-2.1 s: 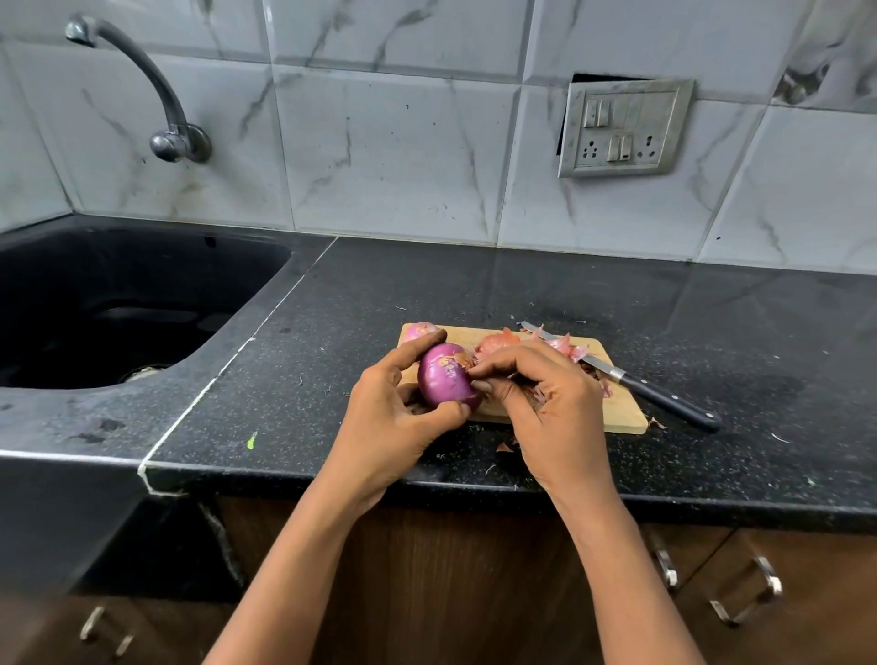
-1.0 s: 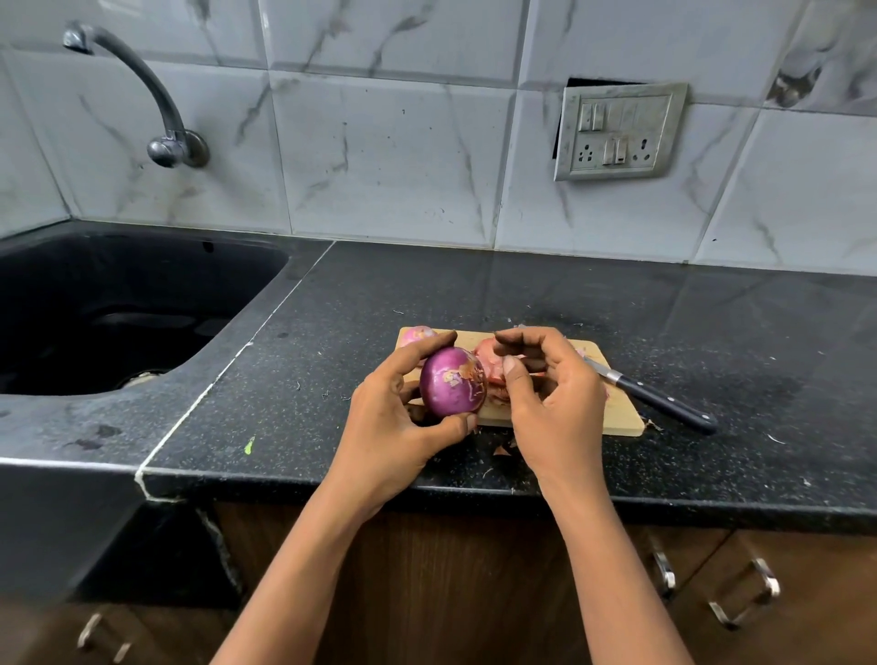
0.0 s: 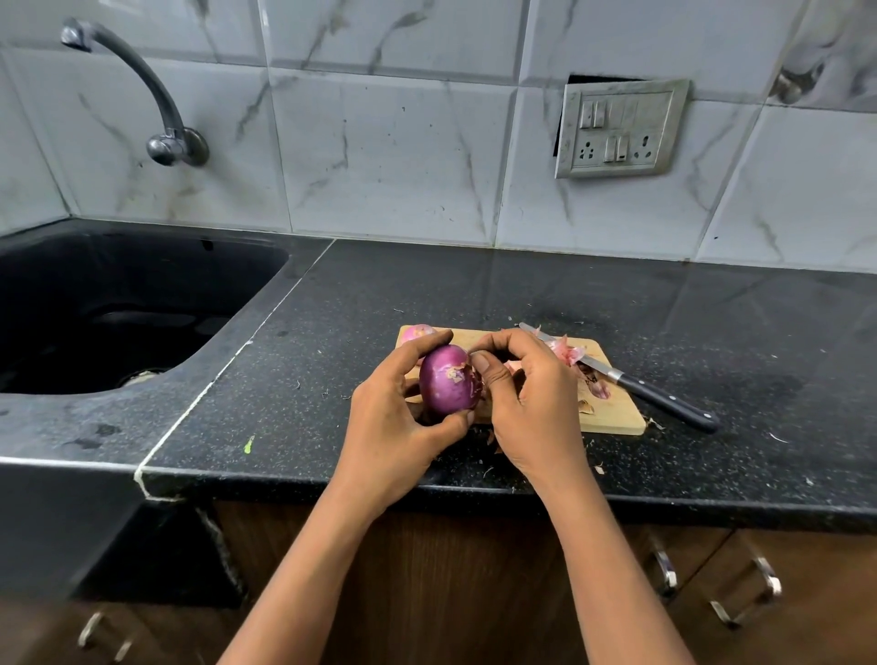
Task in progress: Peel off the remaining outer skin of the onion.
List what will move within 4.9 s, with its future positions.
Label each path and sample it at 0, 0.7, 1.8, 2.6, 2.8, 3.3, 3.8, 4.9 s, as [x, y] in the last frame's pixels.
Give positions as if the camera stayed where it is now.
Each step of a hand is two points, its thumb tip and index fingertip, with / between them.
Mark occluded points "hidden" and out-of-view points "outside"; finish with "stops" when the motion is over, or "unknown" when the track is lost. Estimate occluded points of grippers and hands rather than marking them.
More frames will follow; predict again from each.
left hand: [473, 419]/[454, 335] [477, 419]/[452, 338] [478, 426]/[440, 345] [474, 424]/[432, 349] [478, 420]/[433, 352] [483, 424]/[435, 352] [476, 416]/[444, 343] [474, 412]/[458, 334]
right hand: [477, 356]/[473, 352] [464, 360]/[469, 353] [496, 356]/[488, 342] [462, 358]/[466, 369] [469, 359]/[474, 368] [488, 361]/[478, 345] [476, 374]/[469, 359] [490, 360]/[483, 355]

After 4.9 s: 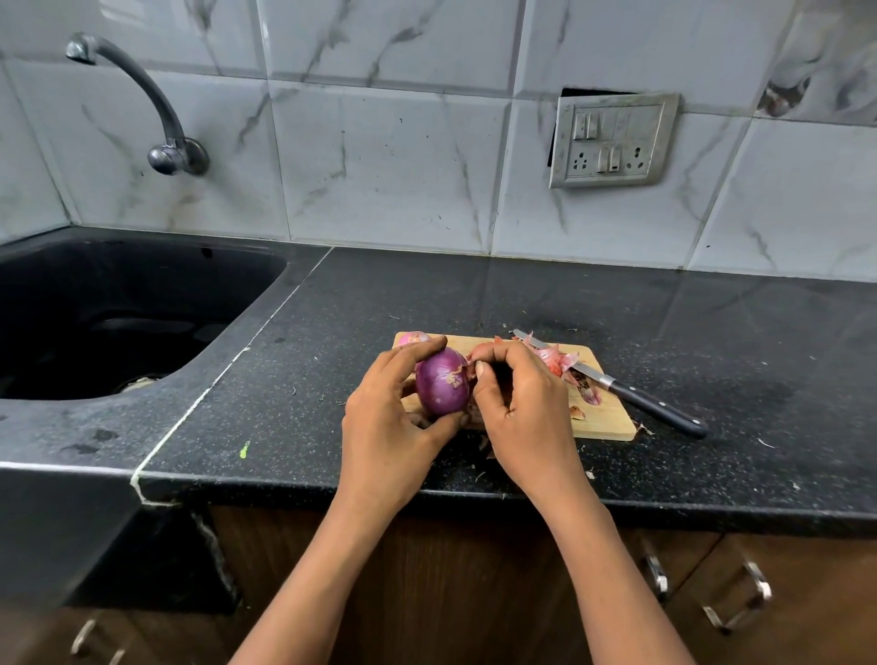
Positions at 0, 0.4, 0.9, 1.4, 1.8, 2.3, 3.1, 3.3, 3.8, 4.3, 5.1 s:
large red onion: [443, 383] [436, 381] [437, 383] [436, 383] [425, 378] [430, 378] [423, 380] [422, 377] [429, 375] stops
left hand: [467, 418]/[450, 341] [462, 418]/[439, 344] [465, 417]/[438, 343] [464, 419]/[433, 341] [459, 407]/[424, 338] [459, 419]/[424, 335] [438, 404]/[429, 345] [434, 397]/[415, 343] [444, 388]/[422, 343] [438, 387]/[425, 342] [425, 371]/[426, 348]
right hand: [483, 367]/[476, 361] [491, 363]/[479, 358] [467, 367]/[464, 363] [471, 365]/[464, 366] [463, 386]/[455, 383] [499, 376]/[475, 352] [445, 379]/[445, 370] [445, 375]/[446, 367] [450, 374]/[451, 364] [467, 370]/[466, 367] [457, 377]/[456, 340]

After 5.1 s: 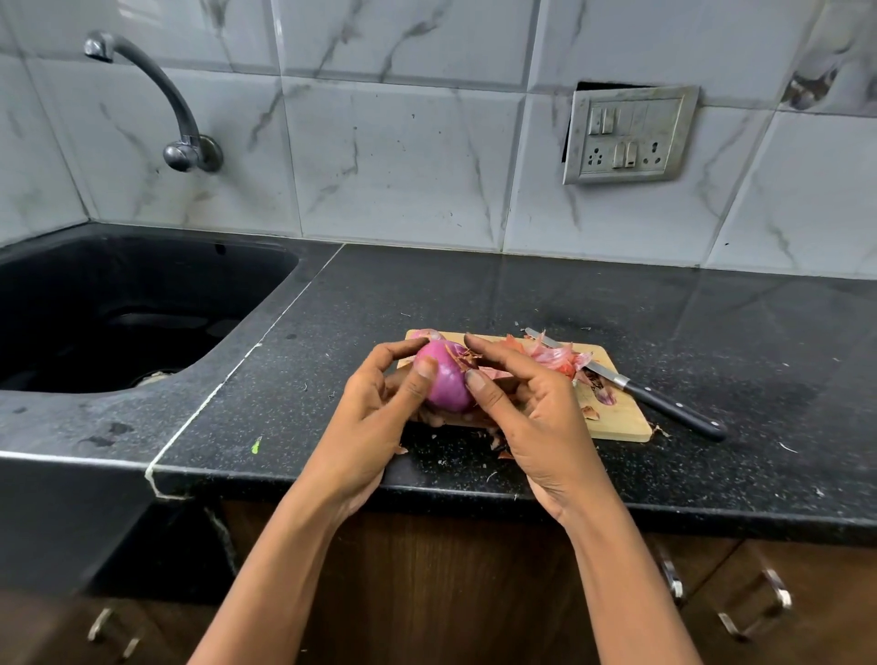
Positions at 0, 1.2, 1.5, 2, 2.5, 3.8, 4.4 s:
large red onion: [445, 374] [421, 398] [423, 400] [425, 401] [421, 400] stops
left hand: [437, 369]/[438, 346] [395, 328]/[445, 388] [401, 331]/[450, 393] [405, 334]/[443, 402] [398, 332]/[442, 400] [392, 331]/[438, 388] [402, 334]/[451, 368]
right hand: [469, 376]/[468, 338] [466, 374]/[447, 355] [470, 381]/[449, 359] [465, 367]/[454, 365] [457, 378]/[444, 362] [463, 372]/[446, 360] [453, 372]/[454, 370]

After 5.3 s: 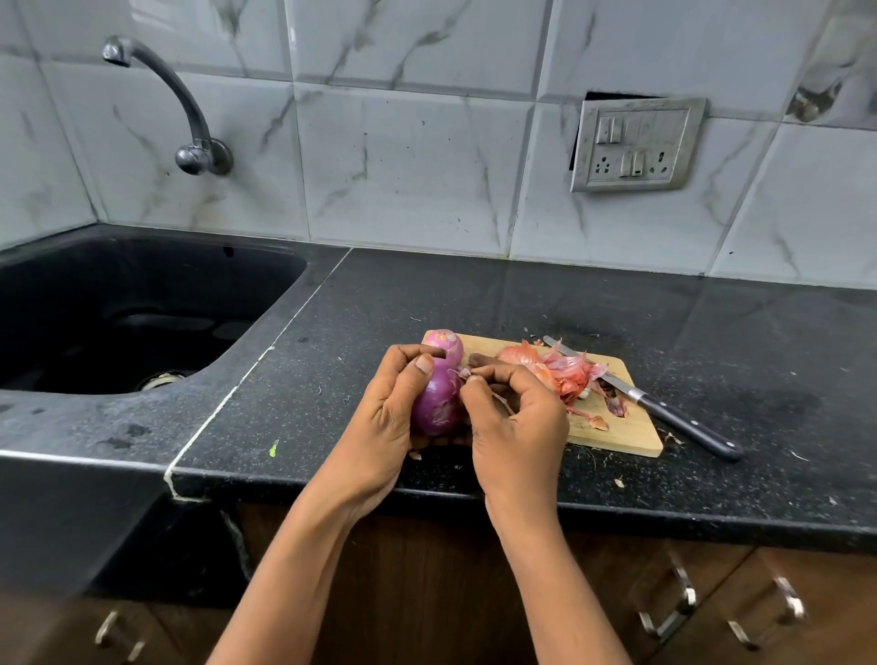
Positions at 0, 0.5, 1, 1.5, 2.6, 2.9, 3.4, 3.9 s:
large red onion: [437, 399] [434, 399] [428, 393] [444, 393] [447, 381] stops
black-handled knife: [643, 398] [643, 398] [643, 398] [643, 398] [662, 369] [589, 392] [521, 430] [499, 402]
left hand: [431, 358]/[447, 359] [415, 360]/[449, 356] [412, 356]/[442, 353] [434, 356]/[457, 353] [486, 431]/[455, 345] [481, 427]/[451, 340] [483, 420]/[443, 348] [482, 423]/[446, 350]
right hand: [468, 379]/[464, 375] [484, 363]/[480, 368] [459, 384]/[461, 368] [491, 373]/[477, 372] [663, 386]/[670, 373] [566, 394]/[558, 345] [506, 430]/[496, 368] [493, 402]/[487, 352]

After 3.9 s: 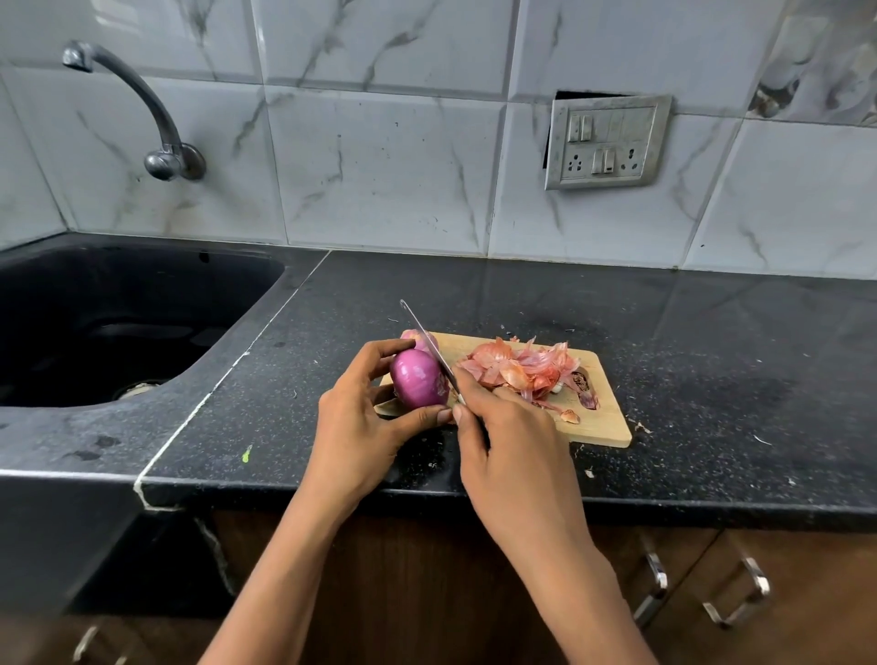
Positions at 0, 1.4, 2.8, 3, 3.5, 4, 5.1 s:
large red onion: [419, 378] [444, 389] [437, 384] stops
black-handled knife: [462, 399] [484, 402] [527, 395] [511, 371] [496, 366] [497, 360] [589, 355]
left hand: [454, 420]/[417, 349] [472, 437]/[445, 357] [457, 426]/[439, 354] [457, 432]/[439, 356] [459, 429]/[438, 353] [460, 429]/[441, 352] [452, 413]/[438, 351]
right hand: [462, 399]/[457, 350] [483, 412]/[480, 354] [499, 397]/[498, 400] [471, 384]/[479, 384] [472, 378]/[471, 383] [474, 368]/[474, 376] [573, 374]/[575, 372]

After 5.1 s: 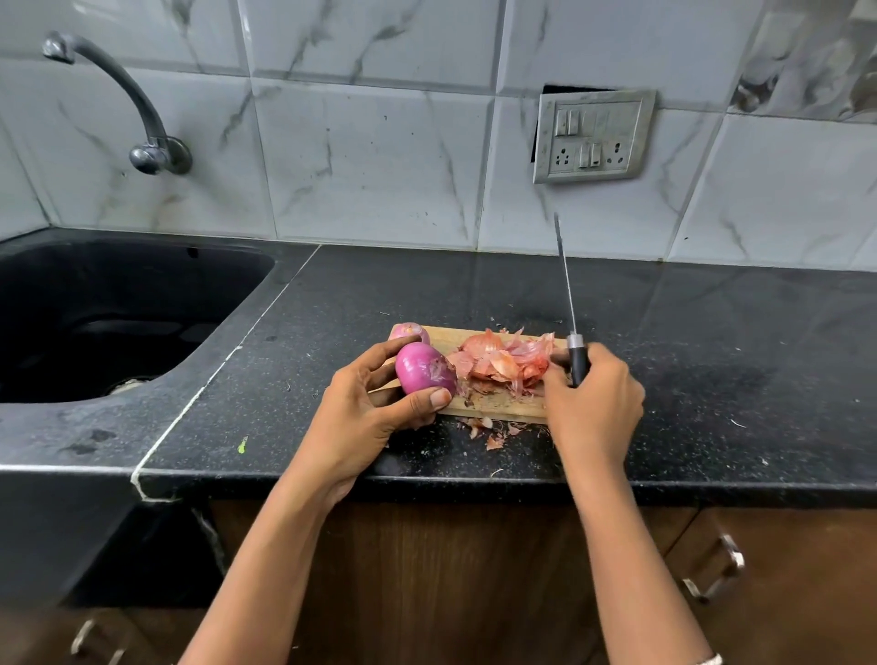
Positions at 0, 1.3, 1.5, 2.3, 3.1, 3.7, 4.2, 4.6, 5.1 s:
black-handled knife: [575, 344] [587, 368] stops
left hand: [444, 402]/[429, 343] [448, 426]/[420, 349] [450, 424]/[423, 348] [441, 419]/[417, 349] [449, 423]/[414, 348] [451, 419]/[414, 346] [446, 419]/[412, 346] [448, 420]/[414, 346] [444, 412]/[410, 346]
right hand: [560, 363]/[562, 361] [439, 387]/[439, 379] [444, 386]/[444, 385] [436, 372]/[443, 356] [443, 375]/[443, 363] [445, 378]/[438, 385] [441, 383]/[441, 366] [439, 383]/[438, 378] [458, 376]/[452, 371]

